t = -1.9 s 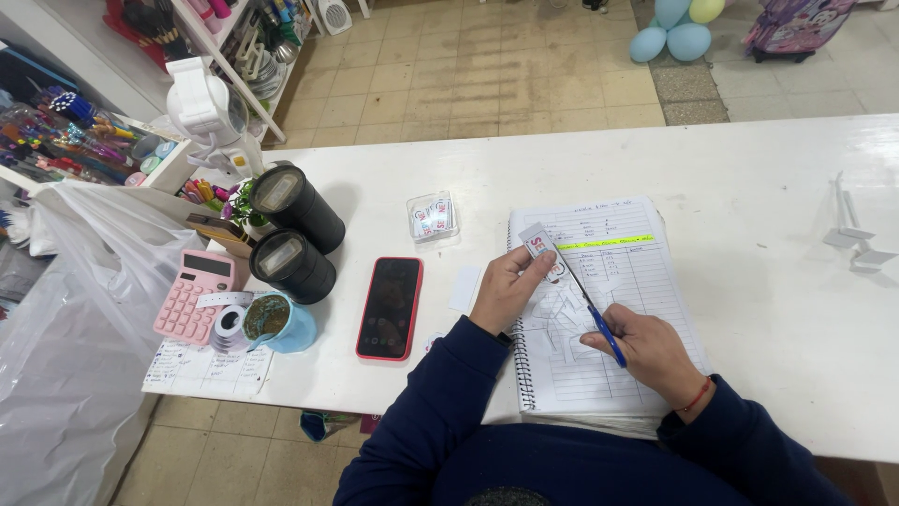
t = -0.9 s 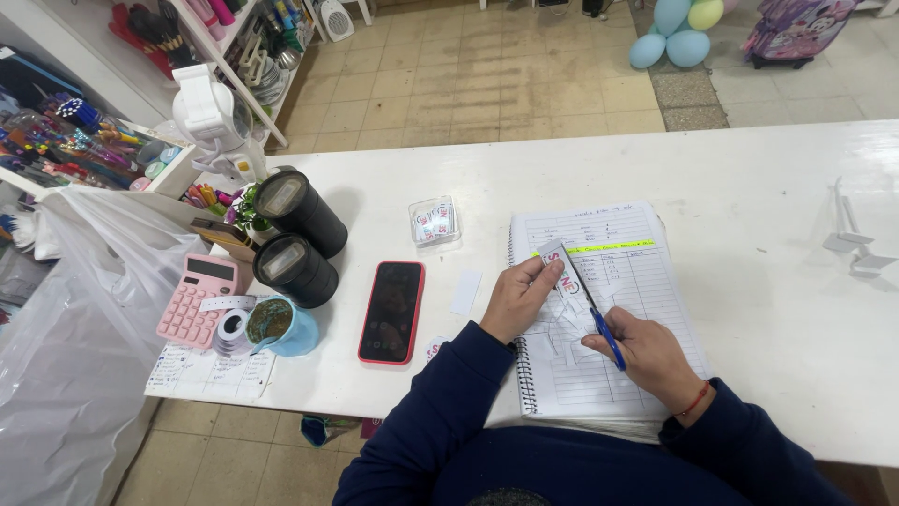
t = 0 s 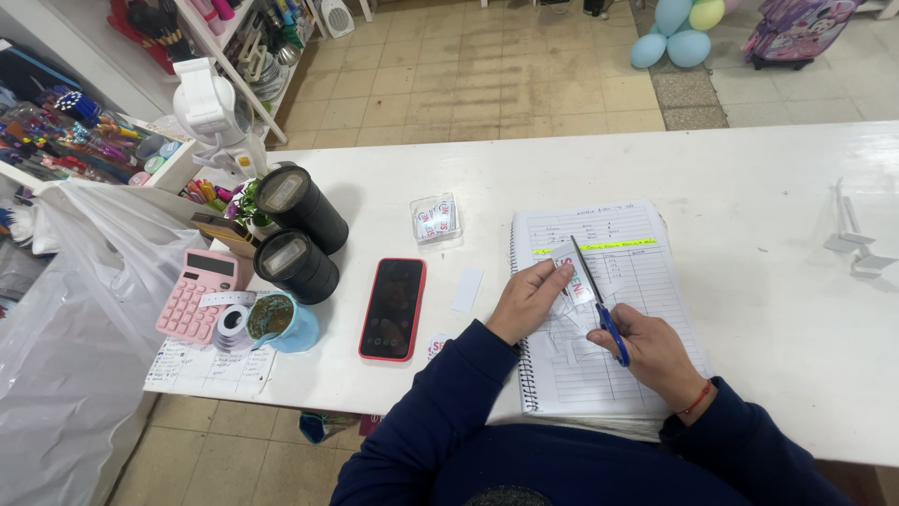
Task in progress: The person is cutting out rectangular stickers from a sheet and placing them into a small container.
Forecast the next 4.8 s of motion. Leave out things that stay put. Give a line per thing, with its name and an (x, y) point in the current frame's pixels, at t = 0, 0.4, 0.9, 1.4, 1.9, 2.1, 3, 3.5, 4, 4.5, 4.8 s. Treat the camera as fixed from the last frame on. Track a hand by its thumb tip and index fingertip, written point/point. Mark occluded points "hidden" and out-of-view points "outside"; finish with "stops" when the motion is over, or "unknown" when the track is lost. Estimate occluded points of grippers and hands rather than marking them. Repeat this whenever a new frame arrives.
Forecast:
rectangular SERENE sticker: (572, 275) (559, 264) (552, 260) (556, 277) (576, 293) (577, 297) (580, 292) (573, 290) (563, 272) (560, 270) (555, 270)
left hand: (567, 269)/(576, 286) (555, 261)/(563, 277) (549, 257)/(556, 271) (554, 263)/(553, 278) (574, 281)/(578, 295) (578, 284)/(581, 296) (581, 282)/(582, 298) (576, 276)/(576, 295) (566, 267)/(575, 268) (565, 266)/(572, 263) (563, 266)/(568, 259)

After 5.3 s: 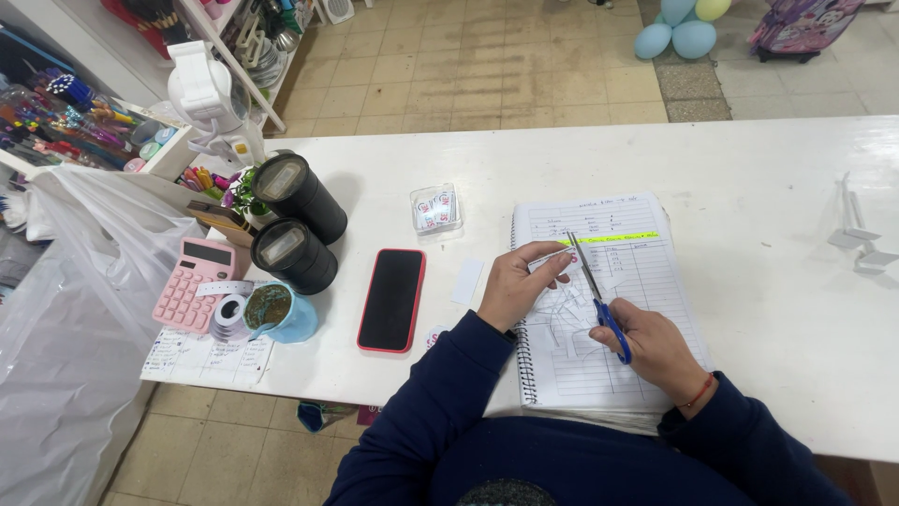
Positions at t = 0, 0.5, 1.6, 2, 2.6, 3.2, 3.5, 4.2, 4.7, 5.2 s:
left hand: (565, 258)/(569, 250) (575, 271)/(576, 257) (573, 270)/(581, 282) (574, 271)/(582, 284) (569, 269)/(576, 276) (566, 261)/(573, 271) (556, 252)/(570, 267) (562, 256)/(572, 264) (559, 258)/(559, 273) (558, 257)/(563, 270)

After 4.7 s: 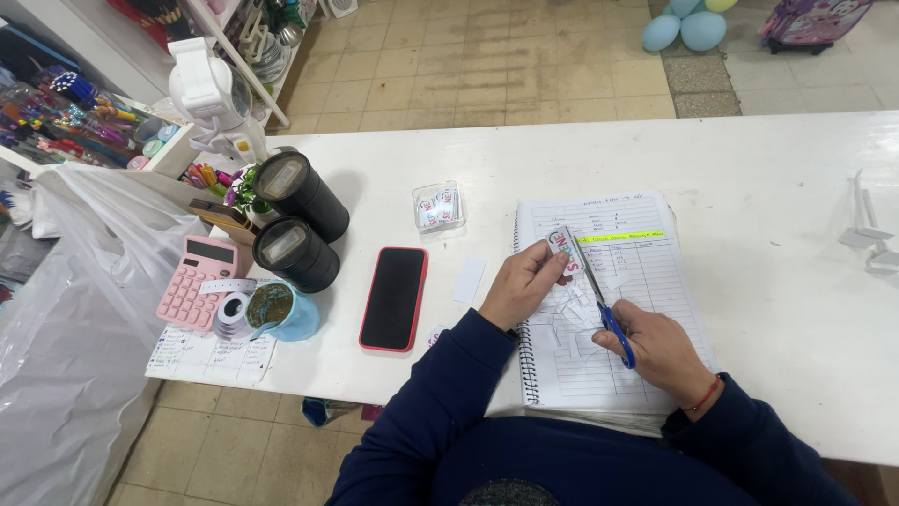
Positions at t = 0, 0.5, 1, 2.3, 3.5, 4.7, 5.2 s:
rectangular SERENE sticker: (565, 250) (563, 250) (560, 256) (578, 267) (576, 273) stops
left hand: (563, 256)/(563, 272) (562, 255)/(567, 268) (556, 248)/(561, 266) (574, 259)/(577, 277) (576, 263)/(582, 270) stops

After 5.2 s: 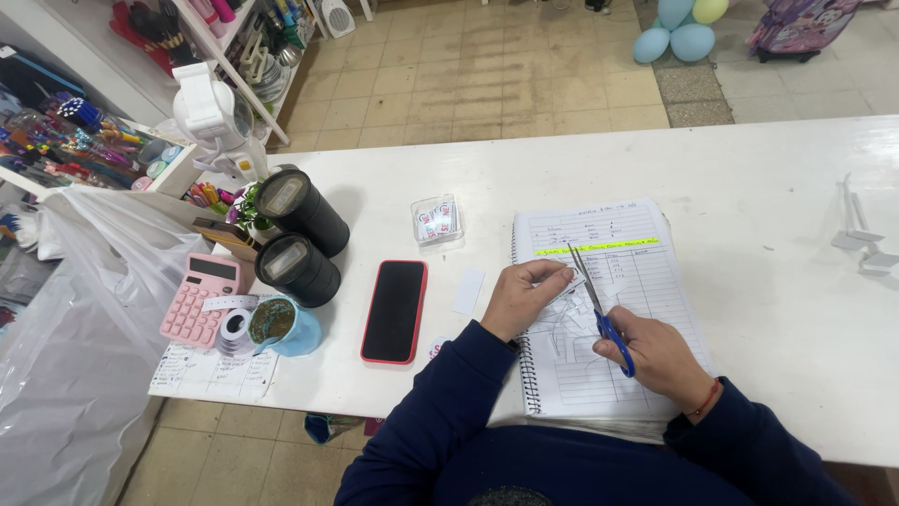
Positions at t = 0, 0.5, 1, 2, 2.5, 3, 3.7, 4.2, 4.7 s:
blue-handled scissors: (600, 316) (599, 316) (600, 315) (601, 314) (600, 316) (602, 314) (614, 302) (612, 306) (606, 311)
rectangular SERENE sticker: (567, 281) (567, 278) (568, 276) (570, 278) (569, 278) (567, 276) (559, 261) (567, 268) (561, 260)
left hand: (568, 276)/(573, 276) (567, 275)/(571, 274) (568, 275)/(572, 274) (569, 275)/(574, 275) (569, 275)/(572, 276) (567, 274)/(572, 275) (569, 273)/(568, 248) (563, 268)/(568, 256) (555, 260)/(559, 246)

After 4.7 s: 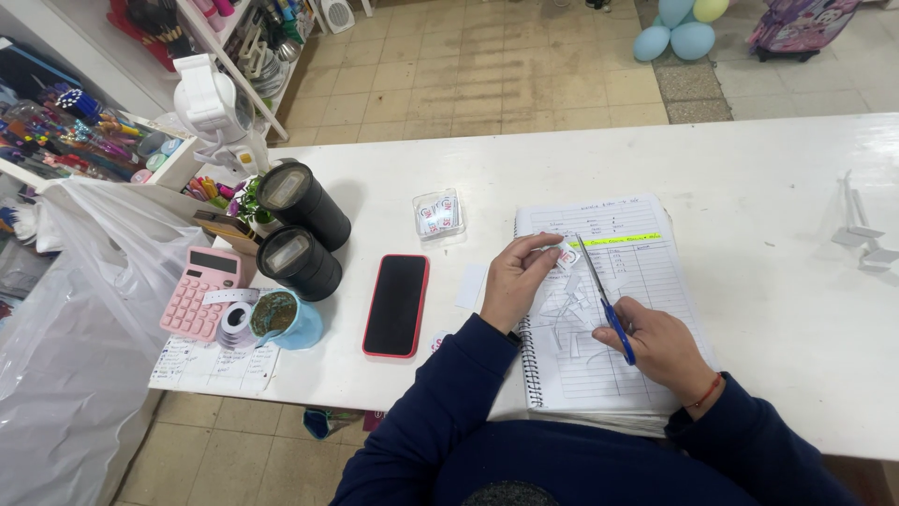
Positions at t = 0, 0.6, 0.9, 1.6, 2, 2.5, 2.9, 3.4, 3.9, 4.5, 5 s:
rectangular SERENE sticker: (562, 254) (568, 264) (572, 266) (579, 265) (566, 266) (565, 267) (567, 269) (562, 256) (560, 250) (557, 247) (492, 251)
left hand: (556, 254)/(559, 240) (577, 270)/(571, 258) (581, 273)/(571, 266) (585, 279)/(572, 276) (574, 270)/(565, 261) (575, 271)/(567, 263) (577, 274)/(568, 264) (571, 267)/(563, 249) (568, 264)/(563, 242) (565, 262)/(559, 240) (488, 259)/(492, 248)
right hand: (594, 330)/(618, 330) (597, 329)/(619, 332) (599, 329)/(622, 331) (601, 326)/(621, 333) (596, 333)/(617, 335) (595, 330)/(615, 333) (596, 331)/(617, 333) (595, 332)/(618, 334) (594, 331)/(617, 334) (592, 328)/(619, 337) (571, 353)/(600, 343)

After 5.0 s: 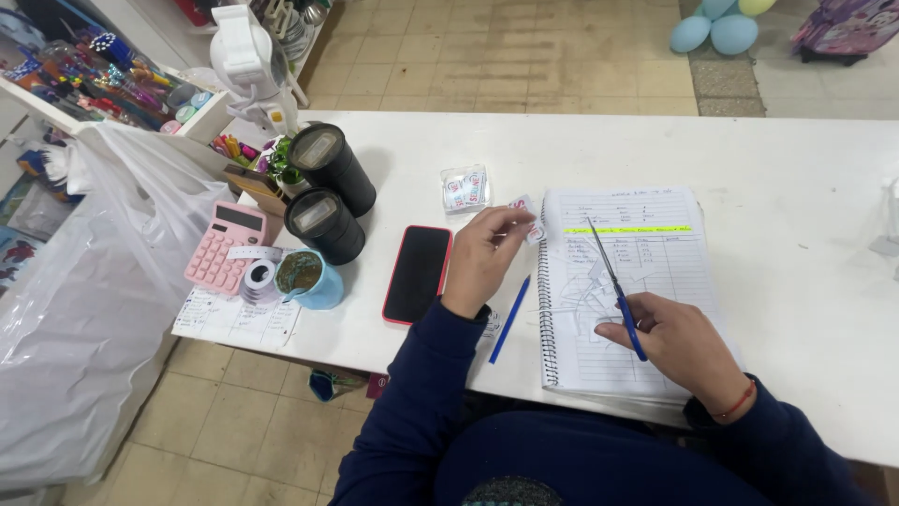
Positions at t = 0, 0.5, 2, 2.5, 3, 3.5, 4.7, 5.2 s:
blue-handled scissors: (622, 299) (574, 305) (572, 266) stops
rectangular SERENE sticker: (528, 221) (478, 301) (689, 369) hidden hidden hidden hidden hidden
left hand: (525, 228)/(530, 217) (471, 310)/(465, 287) outside outside outside outside outside outside
right hand: (595, 329)/(624, 323) (565, 350)/(615, 324) outside outside outside outside outside outside

